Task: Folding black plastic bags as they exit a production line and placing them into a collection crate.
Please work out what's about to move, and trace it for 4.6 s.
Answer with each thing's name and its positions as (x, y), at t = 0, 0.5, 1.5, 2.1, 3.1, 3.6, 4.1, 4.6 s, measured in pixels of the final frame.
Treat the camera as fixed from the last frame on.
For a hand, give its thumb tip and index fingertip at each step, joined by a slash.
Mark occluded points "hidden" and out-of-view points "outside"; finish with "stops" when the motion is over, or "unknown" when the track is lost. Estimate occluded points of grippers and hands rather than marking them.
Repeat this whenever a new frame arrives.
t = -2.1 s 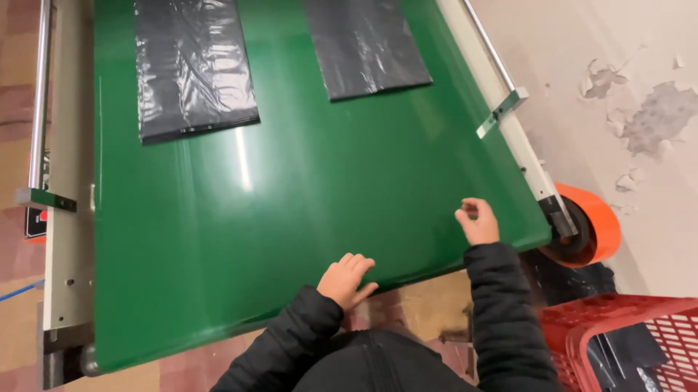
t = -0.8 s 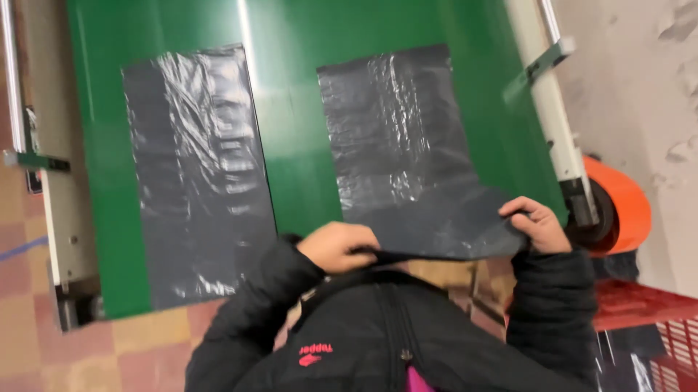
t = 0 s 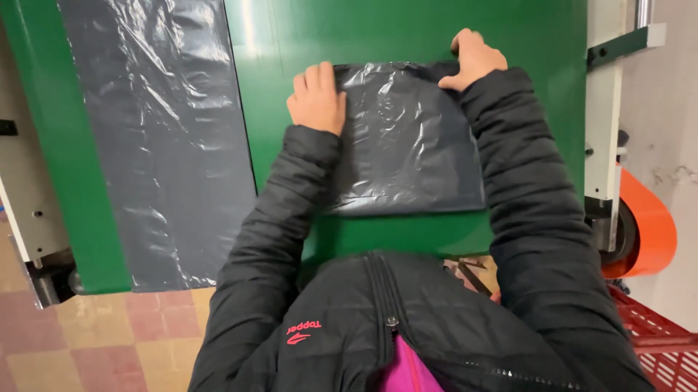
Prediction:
black plastic bag: (404, 139) (395, 159) (422, 162) (419, 163) (426, 166) stops
black plastic bag: (161, 125) (161, 125) (161, 125) (161, 125) (118, 178) (193, 128) (200, 122) (196, 137)
left hand: (351, 95)/(336, 74) (332, 120)/(368, 119) (392, 197)/(393, 189) (386, 162)/(369, 152) (117, 310)/(107, 303) (53, 109)/(53, 104) (61, 78)/(58, 71) (82, 142)/(133, 121)
right hand: (443, 83)/(457, 49) (444, 135)/(442, 134) (398, 214)/(389, 196) (440, 200)/(443, 193) (190, 282)/(185, 274) (207, 83)/(215, 80) (205, 57)/(203, 32) (199, 145)/(185, 143)

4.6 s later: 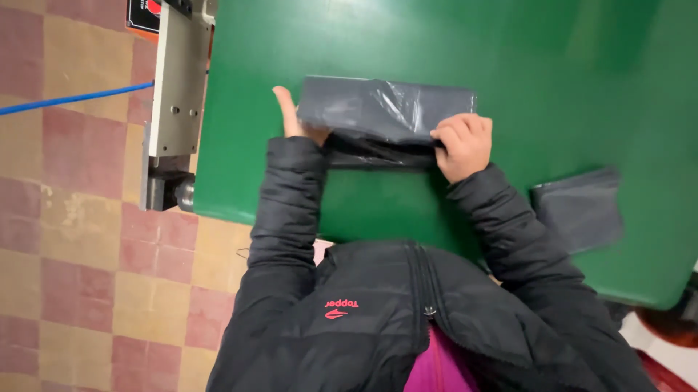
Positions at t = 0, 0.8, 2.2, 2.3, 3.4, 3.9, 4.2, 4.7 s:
black plastic bag: (578, 211) (578, 211) (605, 190) (611, 198) (580, 339) (608, 340) hidden hidden
black plastic bag: (384, 120) (391, 145) (598, 181) (605, 189) (585, 336) (608, 335) hidden hidden
left hand: (278, 92)/(319, 84) (361, 189)/(356, 186) (606, 164)/(598, 152) (613, 171)/(612, 153) (619, 284)/(631, 279) (588, 273)/(598, 264) (567, 262)/(573, 249) (555, 258)/(525, 253)
right hand: (439, 138)/(436, 134) (374, 207)/(366, 191) (628, 203)/(665, 201) (632, 206)/(671, 204) (600, 362)/(601, 355) (618, 362)/(612, 354) outside (629, 219)/(640, 211)

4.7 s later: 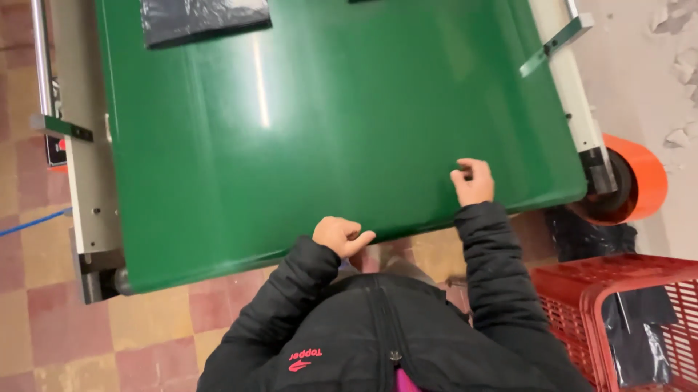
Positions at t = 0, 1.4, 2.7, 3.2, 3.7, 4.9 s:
black plastic bag: (365, 1) (451, 131) (413, 123) (420, 161) (440, 165) (449, 154)
black plastic bag: (205, 16) (205, 16) (205, 16) (205, 16) (205, 16) (227, 170)
left hand: (372, 236)/(349, 241) (427, 239)/(427, 234) (402, 112)/(414, 104) (366, 180)/(349, 156) (415, 192)/(412, 193) (271, 277)/(248, 238)
right hand: (452, 172)/(458, 161) (544, 195)/(541, 183) (453, 77)/(454, 63) (467, 181)/(461, 175) (422, 210)/(409, 199) (313, 265)/(280, 240)

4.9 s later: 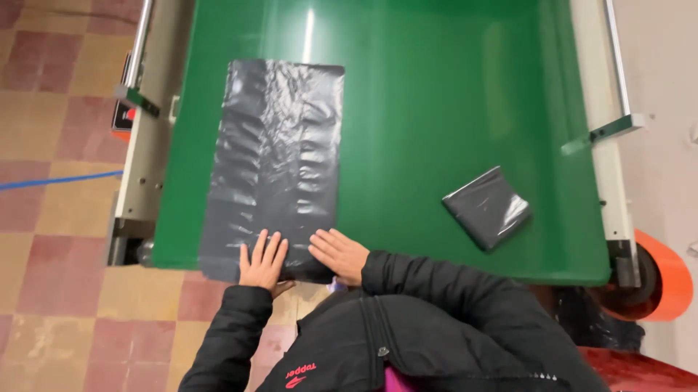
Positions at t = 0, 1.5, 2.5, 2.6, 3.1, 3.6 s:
black plastic bag: (275, 172) (321, 175) (318, 195) (317, 194) (331, 199) (355, 201)
left hand: (294, 282)/(281, 239) (260, 128)/(253, 127) (231, 189)/(250, 179) (250, 203)/(236, 186) (302, 240)/(299, 238) (326, 189)/(313, 190)
right hand: (338, 275)/(313, 245) (342, 110)/(348, 102) (350, 206)/(345, 205) (352, 207)/(347, 206) (321, 243)/(307, 226) (364, 219)/(359, 211)

